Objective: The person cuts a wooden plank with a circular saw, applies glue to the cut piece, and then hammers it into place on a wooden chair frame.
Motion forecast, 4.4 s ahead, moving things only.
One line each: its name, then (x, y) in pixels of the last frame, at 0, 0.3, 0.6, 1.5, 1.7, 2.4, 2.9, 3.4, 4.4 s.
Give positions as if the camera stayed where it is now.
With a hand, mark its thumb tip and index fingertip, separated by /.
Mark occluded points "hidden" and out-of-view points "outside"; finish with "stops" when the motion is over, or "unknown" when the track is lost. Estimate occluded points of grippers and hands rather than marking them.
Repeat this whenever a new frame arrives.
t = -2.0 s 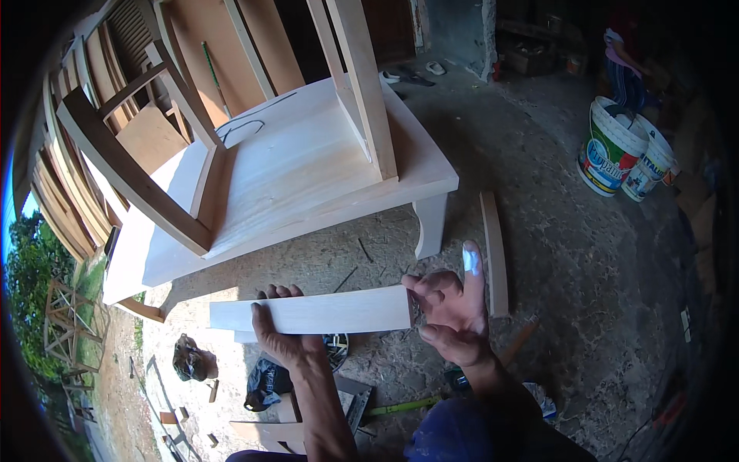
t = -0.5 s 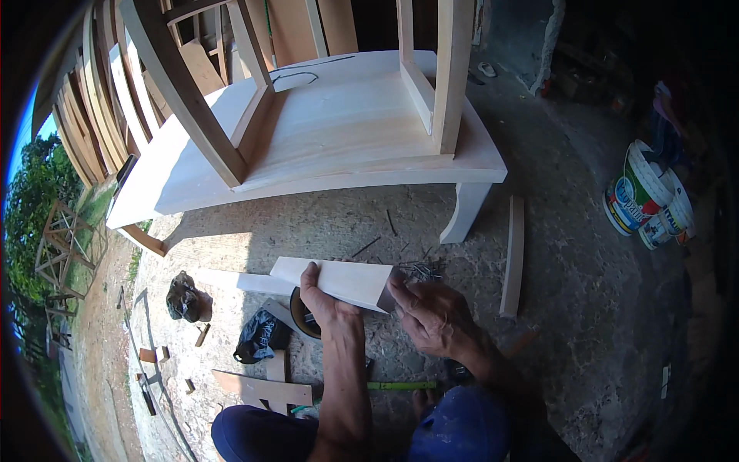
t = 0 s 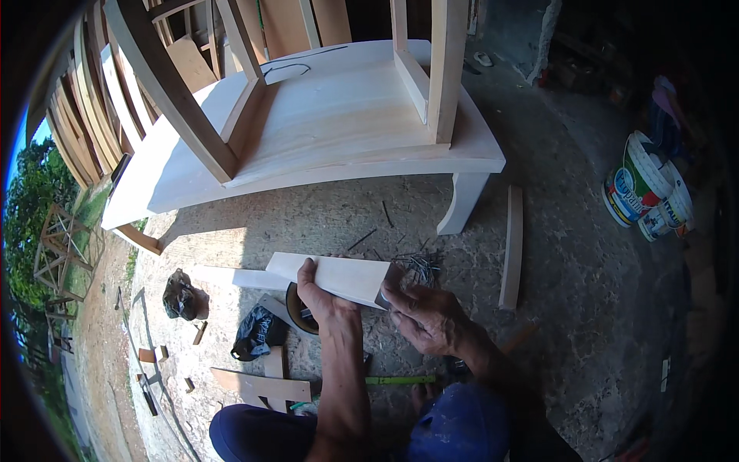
short pale wooden plank: (330, 277) (335, 277) (323, 276) (383, 291) (381, 290) (408, 287) (437, 314) (430, 321) (417, 288)
white and blue glue pouch: (538, 396) (538, 396) (538, 396) (538, 396) (538, 396) (526, 396) (524, 347) (491, 327) (531, 395)
left hand: (307, 262)/(320, 256) (310, 261)/(323, 256) (299, 273)/(322, 258) (412, 294)/(404, 260) (407, 294)/(396, 259) (432, 293)/(423, 263) (465, 318)/(462, 292) (454, 306)/(459, 290) (437, 293)/(429, 268)
right hand: (399, 315)/(383, 282) (405, 324)/(398, 281) (429, 339)/(423, 283) (442, 282)/(457, 235) (435, 296)/(438, 249) (518, 380)/(538, 358) (511, 345)/(510, 338) (466, 323)/(461, 315) (511, 376)/(526, 359)

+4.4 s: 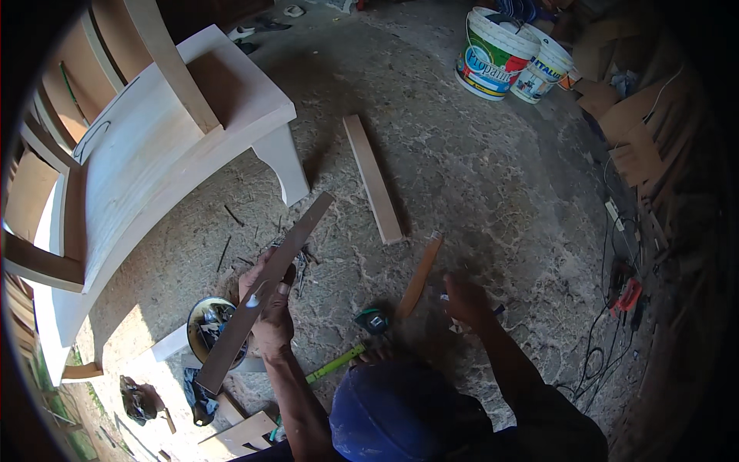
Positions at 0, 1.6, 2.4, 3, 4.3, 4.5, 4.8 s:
short pale wooden plank: (263, 289) (296, 293) (298, 285) (291, 290) (293, 290) (293, 291) (295, 296)
thin wooden glue spreader stick: (419, 277) (331, 278) (367, 240) (365, 240) (347, 277) (332, 284) (350, 256)
left hand: (284, 283)/(267, 261) (320, 281)/(307, 271) (317, 281)/(305, 267) (312, 283)/(300, 269) (317, 282)/(305, 271) stops
right hand: (441, 302)/(447, 279) (351, 292)/(345, 271) (374, 251)/(371, 233) (374, 248)/(369, 238) (356, 279)/(347, 265) (355, 298)/(340, 277) (367, 268)/(358, 252)

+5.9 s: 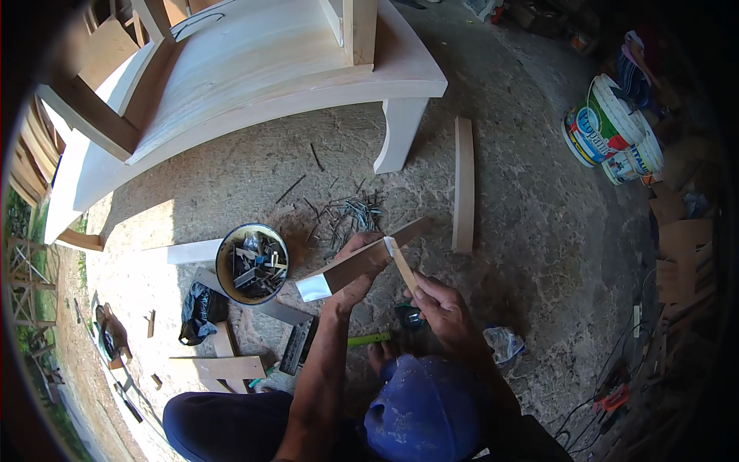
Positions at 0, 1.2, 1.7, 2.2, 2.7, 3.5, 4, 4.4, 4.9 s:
short pale wooden plank: (361, 262) (372, 257) (362, 253) (311, 219) (248, 116) (193, 94) (219, 97) (237, 88) (234, 85)
thin wooden glue spreader stick: (405, 271) (384, 285) (395, 271) (441, 281) (442, 265) (444, 279) stops
left hand: (390, 258)/(382, 239) (394, 254)/(386, 239) (388, 253)/(381, 239) (323, 222)/(313, 210) (253, 154)/(234, 116) (239, 76)/(221, 56) (229, 91)/(215, 73) (221, 91)/(208, 76) (212, 95)/(196, 82)
right hand: (416, 292)/(407, 272) (393, 315)/(380, 290) (404, 293)/(396, 268) (442, 264)/(442, 254) (439, 275)/(447, 248) (298, 59)/(271, 23) (290, 35)/(265, 2) (383, 18)/outside (340, 32)/outside

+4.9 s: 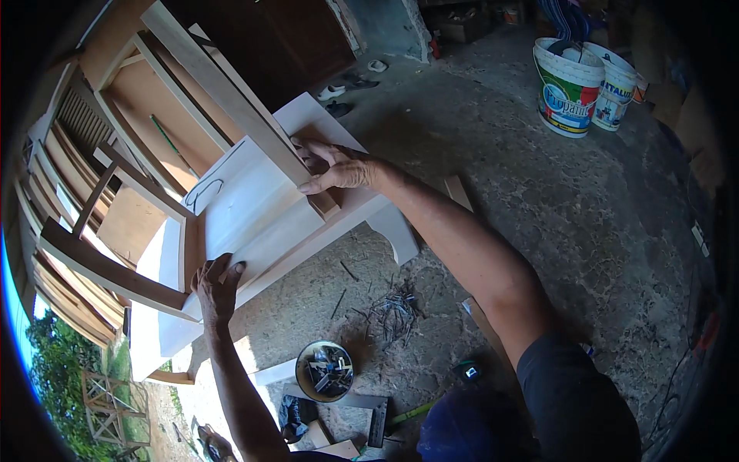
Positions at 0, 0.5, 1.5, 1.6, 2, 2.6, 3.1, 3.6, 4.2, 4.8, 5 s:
green-handled hammer: (411, 413) (411, 413) (411, 413) (411, 413) (408, 416) (403, 307) (353, 239) (365, 262) (353, 241) (357, 238) (359, 236)
left hand: (244, 266)/(229, 257) (243, 269)/(226, 260) (243, 258)/(228, 245) (249, 255)/(232, 242) (248, 261)/(230, 253) (247, 264)/(229, 257) (247, 265)/(230, 259) (247, 267)/(228, 259) (276, 260)/(254, 233) (314, 231)/(307, 199) (312, 233)/(307, 200)
right hand: (300, 197)/(290, 147) (260, 167)/(267, 101) (416, 380)/(405, 370) (429, 408)/(420, 400) (420, 413)/(417, 410) (401, 319)/(399, 319) (351, 243)/(349, 255) (356, 271)/(361, 256) (349, 243)/(343, 258) (354, 241)/(345, 254) (359, 236)/(347, 250)

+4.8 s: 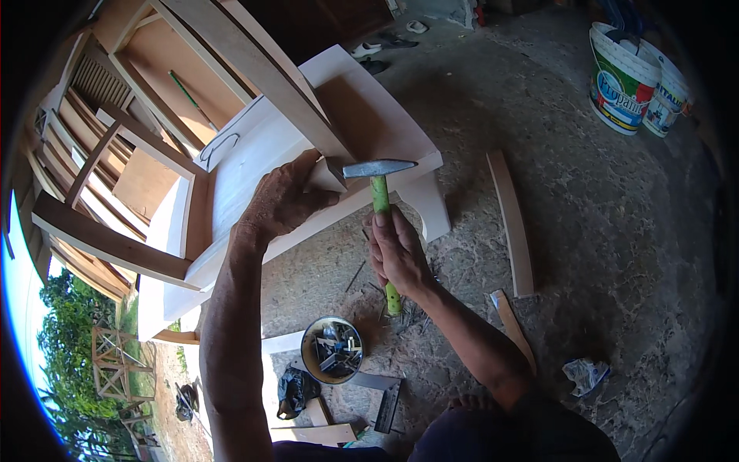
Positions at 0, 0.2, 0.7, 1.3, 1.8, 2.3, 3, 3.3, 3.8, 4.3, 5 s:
short pale wooden plank: (266, 219) (266, 219) (265, 216) (262, 220) (261, 217) (261, 214) (250, 228) (249, 227) (257, 214) (251, 219) (264, 213)
green-handled hammer: (382, 214) (385, 211) (372, 209) (384, 227) (374, 213) (362, 195) (273, 210) (203, 284) (203, 297) (202, 287) (203, 280)
left hand: (330, 198)/(325, 159) (328, 200)/(324, 160) (330, 197)/(325, 164) (309, 219)/(290, 188) (303, 218)/(280, 208) (307, 215)/(283, 202) (309, 200)/(278, 185) (302, 201)/(283, 193) (314, 198)/(296, 186) (316, 201)/(300, 185) (318, 195)/(302, 175)
right hand: (377, 214)/(366, 228) (384, 209)/(368, 224) (370, 208)/(361, 226) (397, 233)/(396, 213) (402, 210)/(415, 184) (390, 198)/(404, 169) (318, 211)/(293, 187) (228, 252)/(208, 271) (218, 268)/(211, 284) (218, 260)/(210, 277) (221, 254)/(202, 264)

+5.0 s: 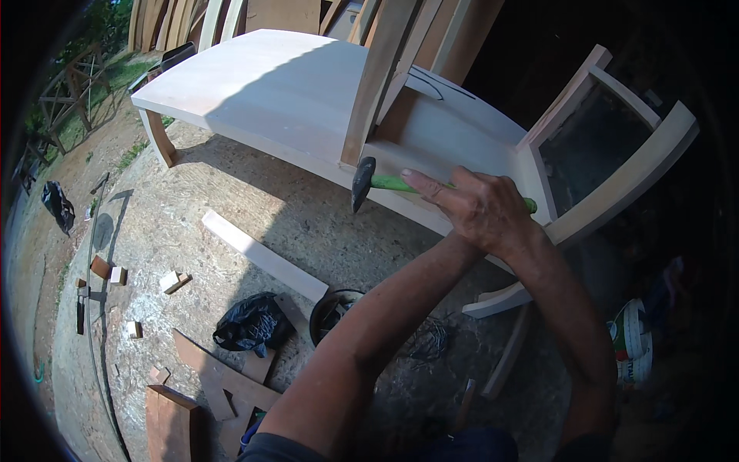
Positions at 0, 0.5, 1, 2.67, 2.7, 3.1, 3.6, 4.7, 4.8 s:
short pale wooden plank: (445, 187) (454, 200) (462, 199) (459, 202) (461, 200) (444, 195) (444, 187) (433, 187) (436, 188)
green-handled hammer: (410, 185) (554, 283) (540, 270) (559, 231) (560, 230) (557, 227) (440, 129) (414, 145) (413, 144)
left hand: (508, 238)/(509, 214) (493, 232)/(494, 207) (485, 230)/(481, 203) (489, 235)/(480, 203) (489, 235)/(481, 202) (486, 231)/(472, 195) (487, 230)/(478, 204) stops
right hand: (444, 191)/(413, 168) (561, 290)/(568, 286) (546, 278)/(558, 279) (569, 265)/(567, 226) (569, 264)/(566, 225) (566, 249)/(567, 213) (447, 146)/(439, 131) (428, 156)/(415, 142) (427, 155)/(415, 141)

